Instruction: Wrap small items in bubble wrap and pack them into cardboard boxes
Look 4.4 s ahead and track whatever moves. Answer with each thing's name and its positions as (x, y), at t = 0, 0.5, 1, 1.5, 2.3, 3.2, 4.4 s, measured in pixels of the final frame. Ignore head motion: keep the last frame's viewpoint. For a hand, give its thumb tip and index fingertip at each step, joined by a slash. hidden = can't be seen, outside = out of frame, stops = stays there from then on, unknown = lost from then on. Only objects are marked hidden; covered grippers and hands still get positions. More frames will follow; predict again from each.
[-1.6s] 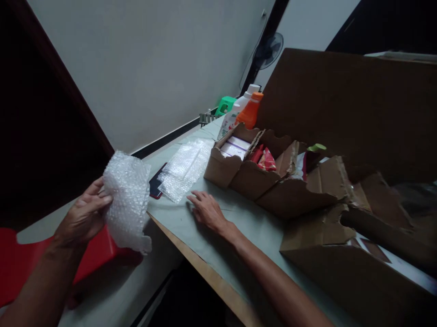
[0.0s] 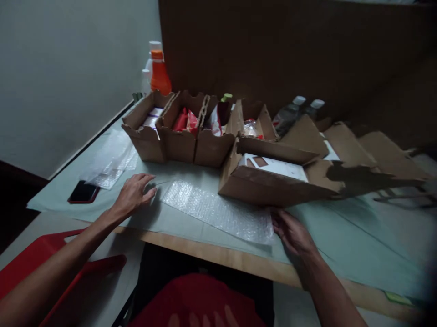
long bubble wrap strip: (217, 212) (233, 223) (252, 228) (252, 228) (234, 224) (200, 229) (195, 208)
cardboard box with white carton: (273, 175) (273, 175) (265, 178) (263, 172) stops
left hand: (153, 187)/(154, 176) (180, 212)/(180, 193) (227, 193)/(228, 178) (218, 192)/(214, 173) (186, 212)/(180, 205) (167, 251)/(191, 231) (181, 225)/(184, 211)
right hand: (276, 207)/(265, 211) (274, 224)/(272, 211) (283, 206)/(282, 198) (290, 206)/(285, 194) (282, 226)/(279, 217) (213, 273)/(204, 267) (209, 226)/(204, 216)

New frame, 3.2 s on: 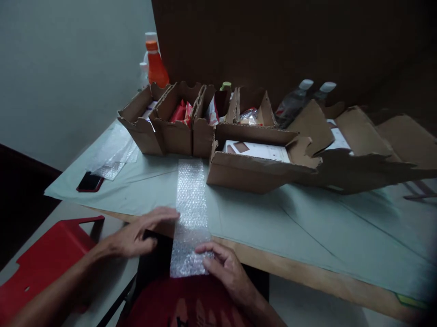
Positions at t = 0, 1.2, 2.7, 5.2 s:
long bubble wrap strip: (191, 216) (189, 197) (209, 224) (222, 160)
left hand: (159, 235)/(182, 217) (176, 213)/(180, 201) (207, 223)/(203, 216) (224, 186)/(218, 169)
right hand: (200, 256)/(194, 251) (201, 214)/(198, 205) (218, 227)/(215, 224) (279, 192)/(278, 194)

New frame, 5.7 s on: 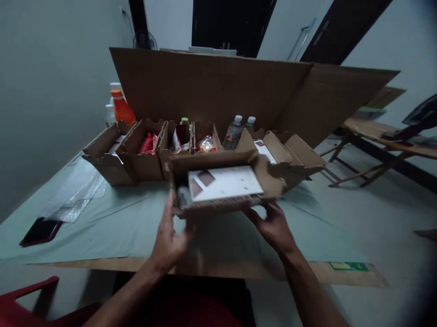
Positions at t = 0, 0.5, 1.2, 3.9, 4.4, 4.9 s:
long bubble wrap strip: (183, 195) (211, 207) hidden hidden hidden hidden
small bubble wrap sheet: (75, 191) (75, 191) (75, 191) (75, 191) (74, 185) (66, 192)
cardboard box with white carton: (222, 186) (226, 194) (233, 181) (231, 144) stops
cardboard box with cracker packet: (206, 139) (206, 139) (206, 139) (258, 181) (244, 184) (244, 184)
left hand: (185, 223)/(173, 198) (217, 245)/(201, 210) (249, 248)/(238, 212) (213, 213)/(207, 189) (76, 209)/(73, 198) (56, 203)/(60, 198)
right hand: (240, 208)/(239, 202) (247, 192)/(253, 178) (252, 185)/(247, 177) unknown

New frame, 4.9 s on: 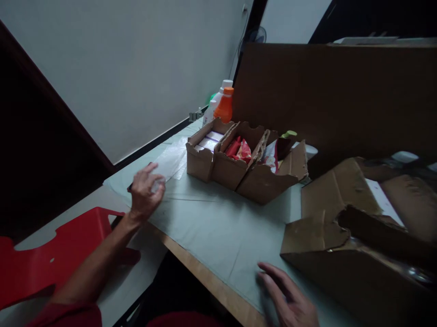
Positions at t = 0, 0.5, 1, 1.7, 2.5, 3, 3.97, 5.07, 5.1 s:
small bubble wrap sheet: (163, 171) (251, 257) (261, 266) (260, 257) (255, 260) (251, 269) outside outside outside
cardboard box with cracker packet: (362, 263) (362, 263) (362, 263) (362, 263) (362, 263) (362, 263) (362, 263) (386, 291) (388, 292)
left hand: (160, 180)/(164, 178) (253, 319)/(263, 305) (244, 293)/(255, 298) (237, 261)/(247, 240) (245, 264)/(247, 250) (245, 261)/(246, 249) outside/(312, 304) (372, 293)/(408, 297) (371, 292)/(414, 292)
right hand: (263, 274)/(258, 266) (256, 270)/(257, 249) (282, 318)/(278, 284) (278, 287)/(280, 265) (262, 292)/(256, 276) (259, 294)/(255, 274) outside outside outside

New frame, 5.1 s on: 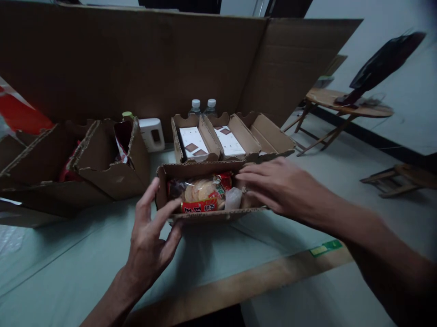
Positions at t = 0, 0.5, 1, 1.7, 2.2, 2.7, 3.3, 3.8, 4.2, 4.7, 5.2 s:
small bubble wrap sheet: (234, 198) (234, 190) (165, 205) (177, 267) (181, 244) (166, 239) (153, 192) (152, 166) (150, 162) hidden hidden
cardboard box with cracker packet: (208, 195) (211, 193) (118, 218) (135, 265) (176, 219) (173, 211) (159, 178) (158, 158) (153, 149) stops
cardboard box with red-and-white pouch: (115, 160) (115, 160) (115, 160) (115, 160) (115, 160) (115, 160) (115, 160) (115, 160) (115, 160) (118, 161) (133, 248)
left hand: (176, 218)/(181, 202) (184, 215)/(171, 192) (91, 266)/(87, 244) (94, 307)/(88, 280) (147, 236)/(137, 214) (167, 262)/(151, 222) (150, 215)/(150, 207) (152, 194)/(154, 191) (137, 225)/(141, 214) (100, 277)/(101, 264) (79, 286)/(61, 265)
right hand: (249, 191)/(238, 186) (239, 211)/(237, 201) (178, 240)/(178, 219) (197, 249)/(193, 222) (205, 250)/(202, 236) (198, 246)/(195, 241) (193, 234)/(186, 227) (192, 236)/(184, 230) (185, 230)/(178, 227) (115, 176)/(112, 171) (177, 279)/(164, 280)

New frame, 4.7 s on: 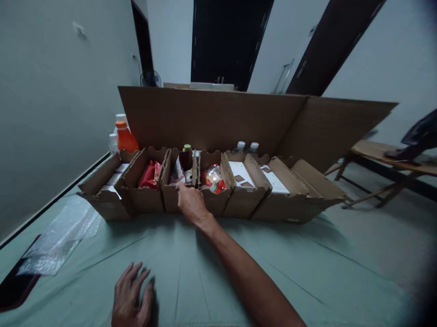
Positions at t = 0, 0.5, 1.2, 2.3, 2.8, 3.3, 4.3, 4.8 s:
wide folded bubble wrap sheet: (58, 238) (58, 238) (58, 238) (58, 238) (58, 238) (47, 225) (183, 282) (184, 280)
cardboard box with red-and-white pouch: (180, 180) (201, 258) (224, 242) (246, 217) stops
left hand: (150, 282)/(153, 269) (142, 282)/(128, 258) (193, 273)/(188, 253) (211, 280)/(198, 242) (87, 266)/(93, 248) (41, 246)/(45, 243) (157, 288)/(164, 278) (151, 312)/(164, 275)
right hand: (181, 192)/(177, 187) (247, 295)/(234, 294) (257, 272)/(256, 251) unknown

